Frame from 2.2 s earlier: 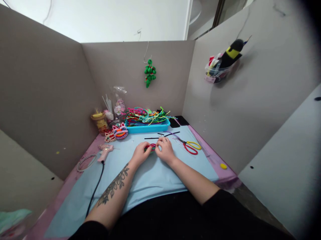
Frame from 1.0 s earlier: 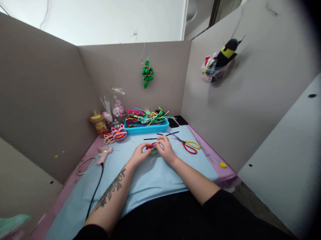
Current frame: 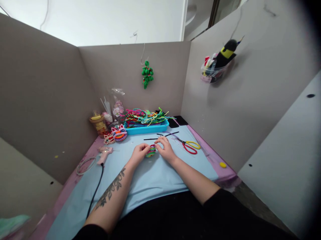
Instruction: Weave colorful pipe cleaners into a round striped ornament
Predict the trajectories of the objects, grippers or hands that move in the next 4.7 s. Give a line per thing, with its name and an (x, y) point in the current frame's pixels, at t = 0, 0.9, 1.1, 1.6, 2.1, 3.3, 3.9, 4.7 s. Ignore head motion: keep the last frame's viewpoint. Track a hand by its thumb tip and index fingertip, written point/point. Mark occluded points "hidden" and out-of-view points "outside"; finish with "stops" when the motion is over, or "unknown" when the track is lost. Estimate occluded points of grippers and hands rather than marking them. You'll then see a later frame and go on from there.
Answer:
round striped pipe cleaner ornament: (151, 151) (151, 152) (150, 153) (152, 151) (151, 153) (148, 143) (150, 151) (150, 149)
left hand: (151, 147)/(150, 150) (151, 149)/(152, 150) (150, 149)/(150, 149) (150, 149)/(151, 149) (151, 151)/(152, 150) (149, 147)/(145, 136) (148, 145)/(152, 142) (144, 142)/(151, 144)
right hand: (156, 145)/(154, 144) (154, 149)/(153, 151) (154, 150)/(152, 150) (154, 149)/(153, 147) (155, 151)/(153, 150) (154, 147)/(152, 144) (155, 146)/(154, 142) (155, 146)/(155, 145)

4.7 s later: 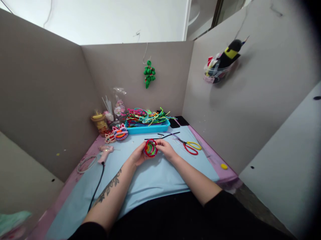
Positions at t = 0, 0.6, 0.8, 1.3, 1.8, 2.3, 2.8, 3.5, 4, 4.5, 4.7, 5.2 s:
left hand: (145, 141)/(152, 143) (147, 143)/(152, 143) (148, 143)/(152, 143) (151, 144)/(153, 142) (150, 144)/(152, 140) (152, 145)/(152, 141) (152, 145)/(153, 141) (154, 147)/(155, 142) (154, 152)/(150, 138) (155, 156)/(150, 138) (155, 154)/(148, 136) (154, 151)/(149, 138)
right hand: (156, 146)/(156, 145) (155, 147)/(156, 146) (155, 147)/(155, 146) (155, 144)/(158, 147) (154, 149)/(155, 145) (155, 143)/(157, 145) (156, 145)/(157, 147) (158, 146)/(156, 148) (158, 144)/(157, 138) (155, 144)/(157, 148) (156, 144)/(158, 148) (155, 147)/(155, 147)

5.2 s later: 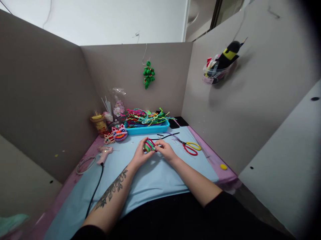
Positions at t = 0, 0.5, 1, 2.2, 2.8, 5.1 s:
round striped pipe cleaner ornament: (149, 146) (154, 150) (154, 153) (149, 145) (151, 146) (152, 146)
left hand: (154, 152)/(148, 138) (152, 151)/(153, 147) (153, 152)/(153, 150) (152, 148)/(148, 138) (153, 149)/(148, 140) (147, 144)/(150, 142)

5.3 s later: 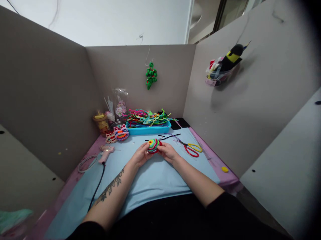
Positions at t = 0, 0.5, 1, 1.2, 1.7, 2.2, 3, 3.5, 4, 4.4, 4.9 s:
round striped pipe cleaner ornament: (154, 146) (156, 144) (155, 147) (155, 147) (144, 144) (137, 145) (137, 144) (135, 144) (135, 145) (133, 145) (131, 140)
light blue pipe cleaner: hidden hidden hidden hidden hidden (142, 115) (152, 97) (158, 88) (153, 91) (156, 72) (116, 97)
tangle of green and yellow pipe cleaners: (153, 119) (153, 119) (153, 119) (153, 119) (153, 119) (153, 119) (153, 119) (153, 110) (152, 111) (150, 100) (145, 114)
left hand: (150, 144)/(152, 142) (149, 144)/(150, 140) (151, 148)/(150, 140) (149, 146)/(148, 140) (150, 147)/(140, 138) (142, 145)/(130, 139) (138, 141)/(133, 143) (137, 141)/(132, 143) (137, 141)/(131, 144) (136, 141)/(130, 143) (123, 140)/(133, 136)
right hand: (157, 147)/(154, 145) (161, 147)/(157, 144) (161, 144)/(157, 141) (160, 145)/(159, 142) (147, 137)/(148, 137) (145, 118)/(148, 119) (159, 86)/(158, 88) (168, 71)/(165, 73) (158, 76)/(157, 74) (163, 47)/(161, 50) (142, 123)/(142, 124)

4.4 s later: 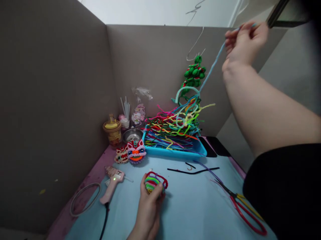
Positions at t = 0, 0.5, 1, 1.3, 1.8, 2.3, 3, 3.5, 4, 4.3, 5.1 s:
round striped pipe cleaner ornament: (155, 183) (157, 189) (172, 199) (184, 216) (175, 201) (156, 205) (148, 219) (156, 203) (170, 196) (182, 203) (173, 191)
light blue pipe cleaner: (211, 70) hidden (193, 179) (198, 179) (198, 179) (198, 179) outside outside outside hidden outside
tangle of green and yellow pipe cleaners: (189, 113) (181, 138) (184, 140) (183, 140) (182, 136) stops
left hand: (161, 181)/(149, 173) (145, 192)/(158, 171) (161, 204)/(172, 179) (172, 227)/(184, 194) (166, 216)/(172, 183) (138, 215)/(161, 180) (129, 227)/(157, 197) (142, 214)/(164, 188) (158, 197)/(174, 182) (176, 209)/(183, 188) (185, 204)/(168, 174)
right hand: (247, 22)/(243, 27) (193, 178)/(192, 181) (193, 173)/(185, 174) (185, 155)/(177, 154) (185, 137)/(178, 133) (186, 174)/(179, 161) (212, 191)/(207, 185) (226, 200)/(225, 198) (193, 199)/(185, 184) (205, 196)/(199, 191) (196, 202)/(193, 200)

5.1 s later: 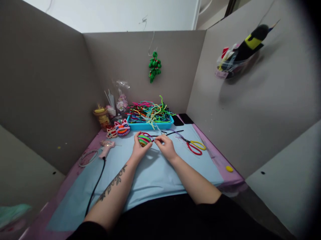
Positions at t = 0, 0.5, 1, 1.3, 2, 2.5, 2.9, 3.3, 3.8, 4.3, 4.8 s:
round striped pipe cleaner ornament: (144, 140) (149, 142) (151, 147) (152, 148) (152, 149) (152, 148) (151, 149) (152, 148) (152, 148) (153, 148) (152, 144)
light blue pipe cleaner: (158, 131) (158, 132) (152, 138) (148, 139) (145, 137) (145, 137) (142, 138) hidden hidden hidden hidden
left hand: (151, 144)/(141, 133) (149, 140)/(147, 137) (150, 142)/(152, 141) stops

